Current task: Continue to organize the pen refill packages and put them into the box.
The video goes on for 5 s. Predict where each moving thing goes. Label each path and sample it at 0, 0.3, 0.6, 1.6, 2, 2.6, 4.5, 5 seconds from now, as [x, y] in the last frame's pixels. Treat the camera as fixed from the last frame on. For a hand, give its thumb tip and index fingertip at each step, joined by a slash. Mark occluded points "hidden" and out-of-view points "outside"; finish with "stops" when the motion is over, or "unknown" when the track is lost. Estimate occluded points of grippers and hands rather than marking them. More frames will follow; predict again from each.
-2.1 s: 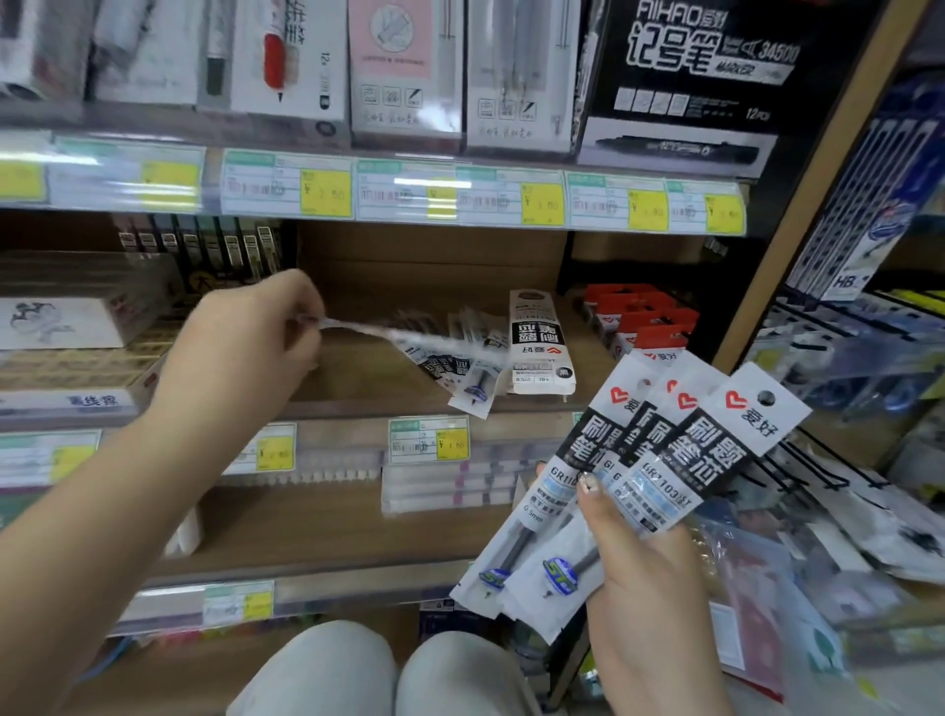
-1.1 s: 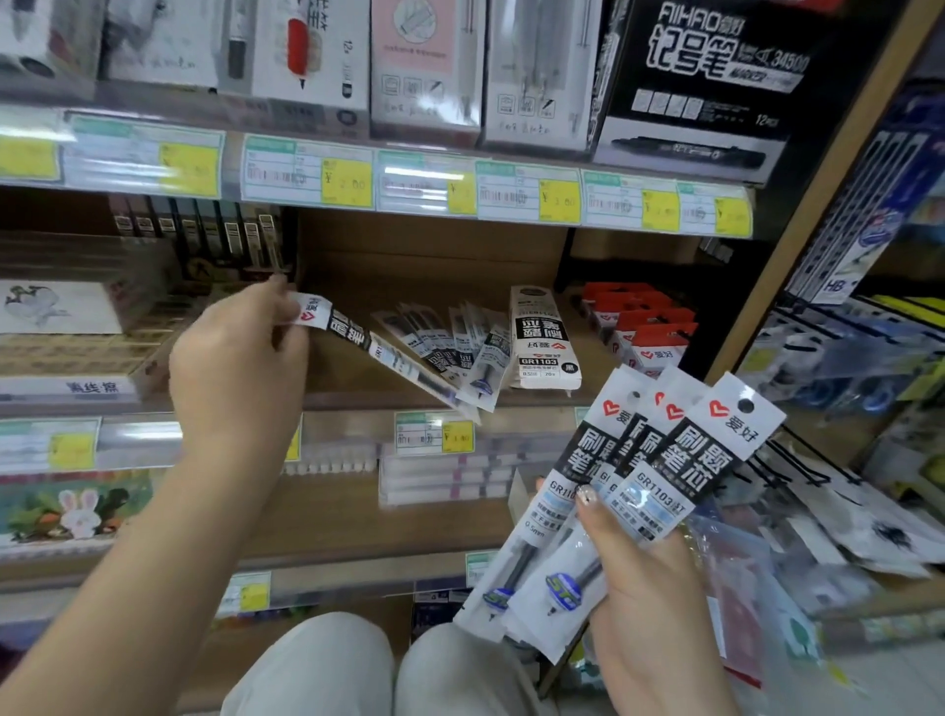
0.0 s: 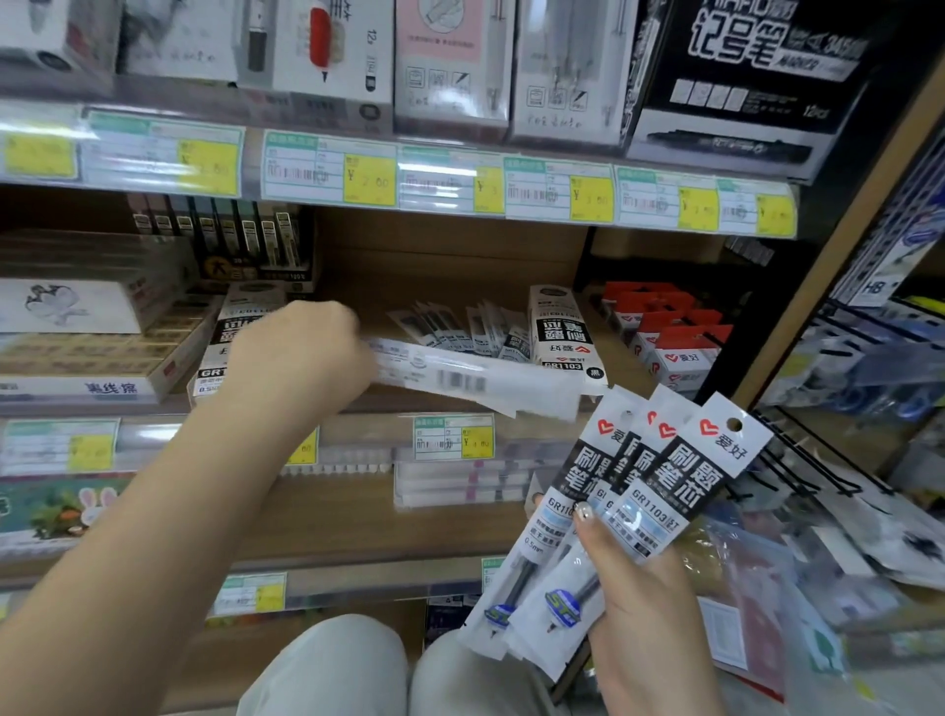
single pen refill packet: [461, 376] [418, 329] [385, 338] stops
bunch of pen refill packets: [613, 524] [616, 526] [613, 524] [560, 529] [531, 533] [530, 528] hidden hidden
white and black pen refill box: [236, 337] [236, 337] [236, 337] [236, 337] [236, 337] [236, 337] [236, 337] [244, 304]
left hand: [347, 338]/[340, 352] [368, 320]/[334, 377] [399, 335]/[359, 361] unknown

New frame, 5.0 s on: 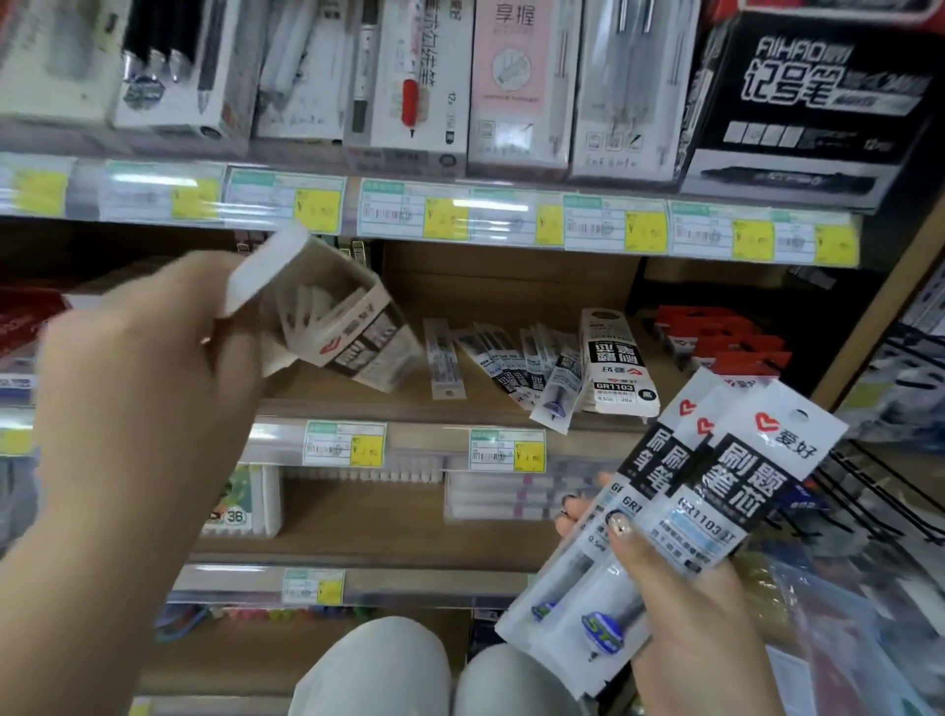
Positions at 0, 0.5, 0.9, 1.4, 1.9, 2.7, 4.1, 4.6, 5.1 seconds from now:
bunch of pen refill packets: hidden [686, 565] [645, 604] [670, 586] [669, 584] [648, 608] [636, 611] [582, 610] hidden
white and black pen refill box: [340, 322] [498, 640] [545, 676] [553, 671] [561, 648] [550, 577] [580, 654] [577, 613] [333, 351]
left hand: [228, 311]/[243, 294] [456, 550]/[431, 578] [536, 586]/[534, 596] [546, 584]/[531, 518] [571, 665]/[551, 601] [583, 698]/[609, 610] [607, 684]/[603, 608] [601, 670]/[580, 655] [345, 384]/[333, 385]

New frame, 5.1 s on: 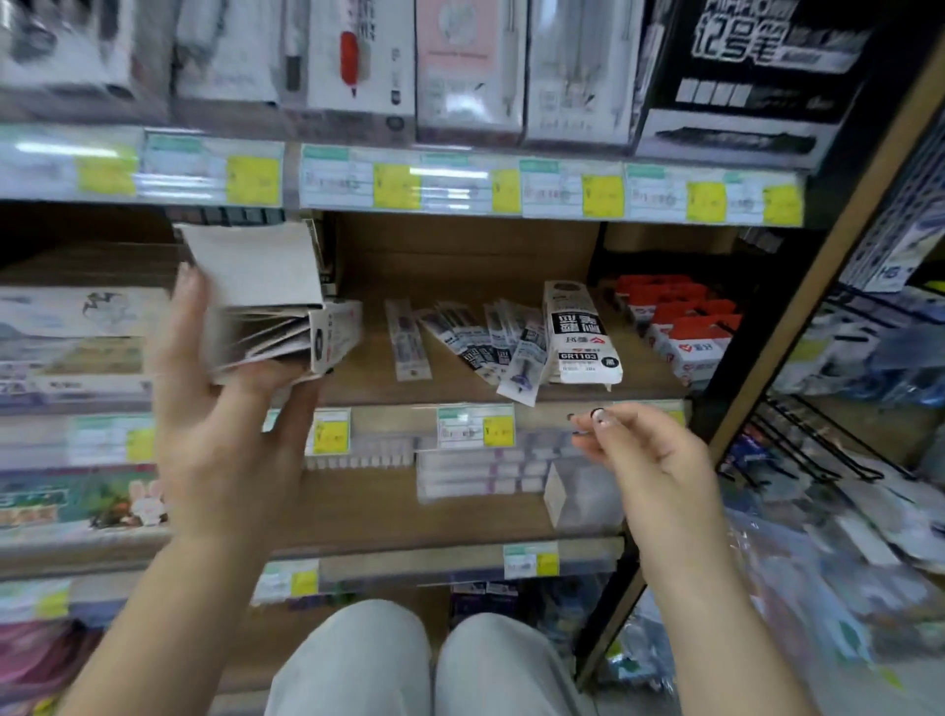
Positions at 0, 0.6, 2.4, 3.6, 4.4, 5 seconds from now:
white and black pen refill box: [281, 332] [318, 339] stops
bunch of pen refill packets: [465, 340] [465, 340] [436, 286] [496, 534] [526, 544] [530, 537]
left hand: [300, 369]/[287, 371] [456, 352]/[428, 333] [456, 304]/[434, 286] [480, 484]/[522, 503] [564, 545]/[572, 550] [526, 502]/[540, 451]
right hand: [592, 411]/[573, 415] [595, 435]/[576, 443] [632, 418]/[608, 438] [523, 494]/[516, 464] [556, 508]/[550, 489] [535, 567]/[539, 594]

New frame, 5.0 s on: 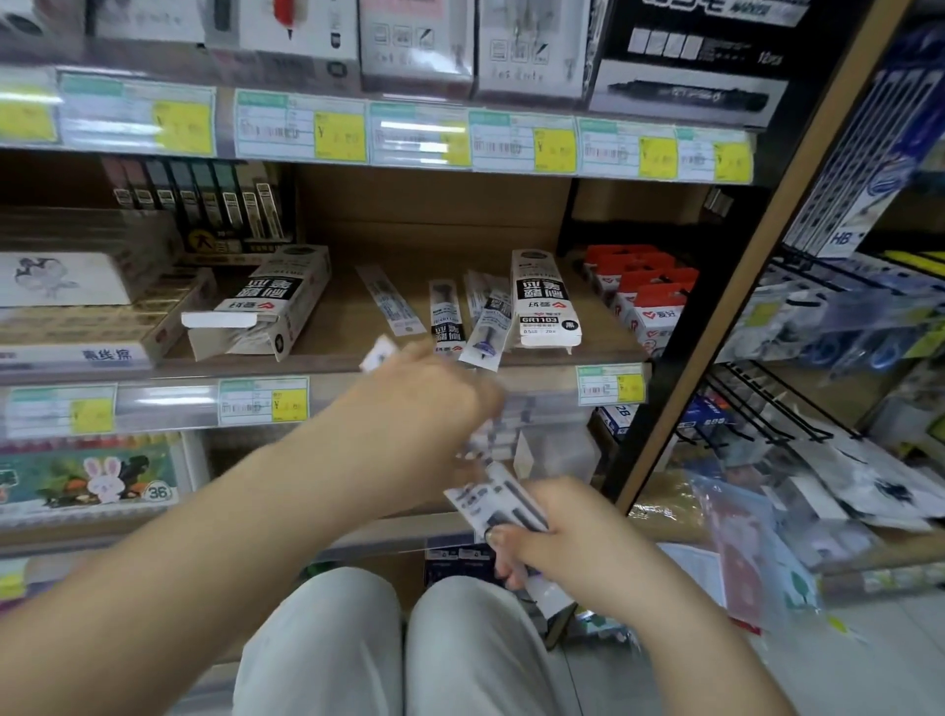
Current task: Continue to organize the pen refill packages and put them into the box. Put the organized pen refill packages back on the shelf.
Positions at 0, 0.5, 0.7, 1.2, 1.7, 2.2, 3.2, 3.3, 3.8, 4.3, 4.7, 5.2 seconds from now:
bunch of pen refill packets: [487, 495] [484, 456] [469, 454] [463, 441] [472, 439] [475, 442] [455, 437] [464, 437] [458, 450] [431, 456] [353, 373] [361, 372]
single pen refill packet: [489, 326] [489, 326] [489, 326] [489, 326] [489, 326] [489, 326] [489, 326] [489, 326] [489, 326] [489, 326] [484, 306] [511, 246]
left hand: [483, 460]/[497, 411] [501, 449]/[513, 461] [477, 444]/[498, 459] [477, 451]/[491, 425] [454, 431]/[491, 423] [440, 439]/[476, 428] [456, 453]/[475, 422] [476, 454]/[484, 425] [459, 453]/[473, 431] [451, 461]/[466, 444] [367, 366]/[382, 360] [374, 365]/[388, 355]
right hand: [492, 523]/[494, 547] [465, 521]/[447, 488] [508, 494]/[468, 470] [472, 479]/[447, 466] [484, 479]/[461, 451] [484, 485]/[455, 456] [478, 486]/[461, 454] [476, 491]/[464, 459] [518, 476]/[481, 473] [459, 465]/[449, 507] [491, 357]/[468, 330] [568, 278]/[547, 253]

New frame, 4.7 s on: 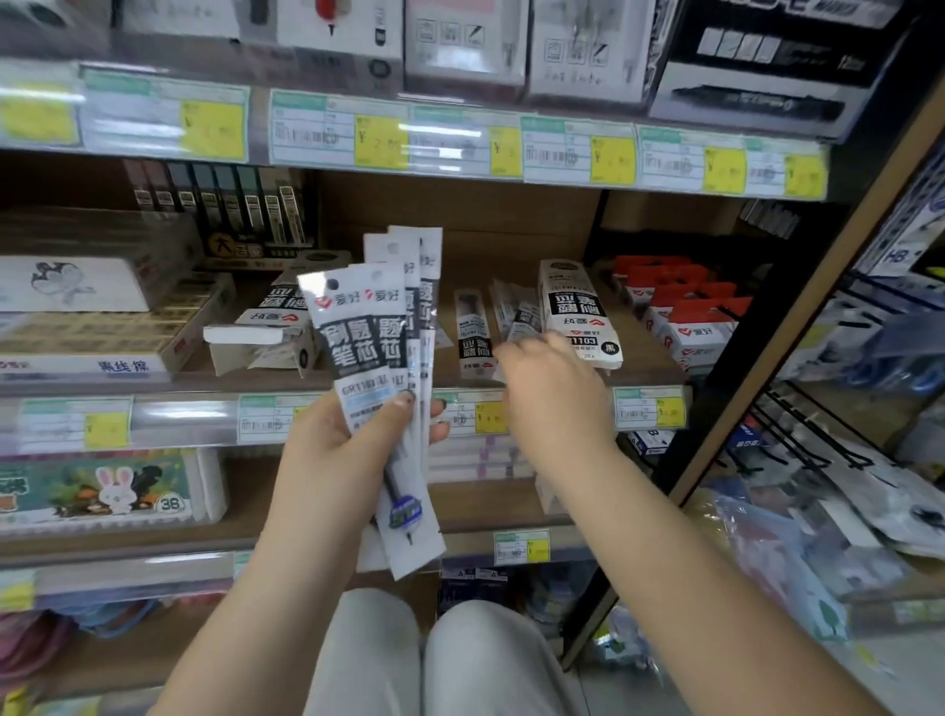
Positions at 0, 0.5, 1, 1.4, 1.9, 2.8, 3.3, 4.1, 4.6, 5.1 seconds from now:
white and black pen refill box: [273, 322] [273, 322] [273, 322] [273, 322] [273, 322] [251, 285] [474, 561] [544, 622] [559, 618] [567, 605]
bunch of pen refill packets: [384, 396] [392, 394] [405, 445] [412, 451] [461, 452] [521, 448] [663, 427] [644, 475] [663, 460] [681, 462]
single pen refill packet: [523, 325] [562, 264] [430, 466] [402, 477] [425, 470] [509, 467] hidden hidden hidden hidden
left hand: [399, 389]/[415, 382] [406, 387]/[421, 376] [436, 446]/[464, 437] [426, 451]/[454, 443] [462, 443]/[487, 422] [149, 276]/[168, 248] [364, 481]/[385, 485] [528, 592]/[511, 579] [583, 698]/[533, 639] [534, 606]/[523, 581]
right hand: [524, 377]/[500, 347] [618, 299]/[595, 270] [541, 558]/[479, 536] [473, 627]/[424, 594] [424, 534]/[401, 475] [486, 521]/[464, 512] [552, 503]/[562, 445] [558, 506]/[568, 497] [574, 493]/[580, 487] [584, 488]/[593, 482]

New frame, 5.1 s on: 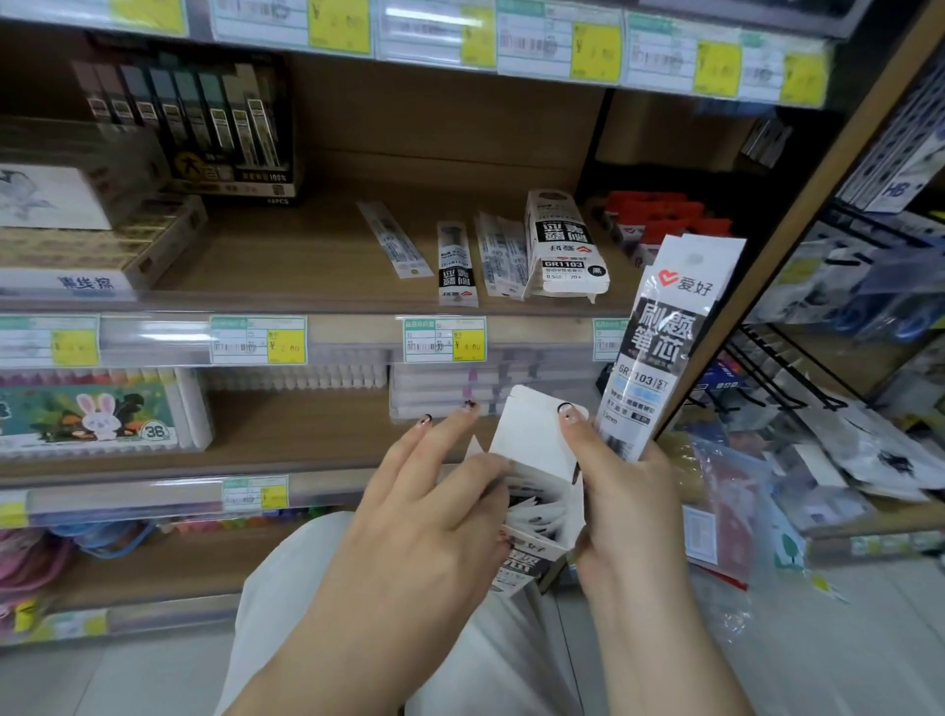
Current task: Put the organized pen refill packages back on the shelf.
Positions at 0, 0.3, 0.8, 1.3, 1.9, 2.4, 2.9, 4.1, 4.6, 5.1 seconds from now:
white and black pen refill box: [532, 517] [528, 517] [526, 490] [550, 523] [555, 525] [544, 520] [548, 521] [541, 520] [540, 521] [534, 521]
bunch of pen refill packets: [650, 384] [641, 385] [716, 364] [672, 317] [653, 348] [620, 351] [607, 385] [541, 450] stops
left hand: [497, 513]/[490, 493] [502, 548]/[513, 475] [539, 559]/[510, 523] [567, 533]/[550, 505] [556, 531]/[522, 506] [555, 530]/[527, 486] [558, 530]/[531, 494] [557, 526]/[532, 511] [551, 523]/[535, 506] [539, 516]/[544, 468]
right hand: [555, 410]/[564, 405] [550, 410]/[555, 411] [606, 380]/[601, 389] [547, 351]/[554, 325] [528, 429]/[528, 397] [538, 434]/[521, 383] [533, 457]/[516, 412] [537, 444]/[545, 452] [537, 443]/[557, 444] [551, 444]/[556, 454]

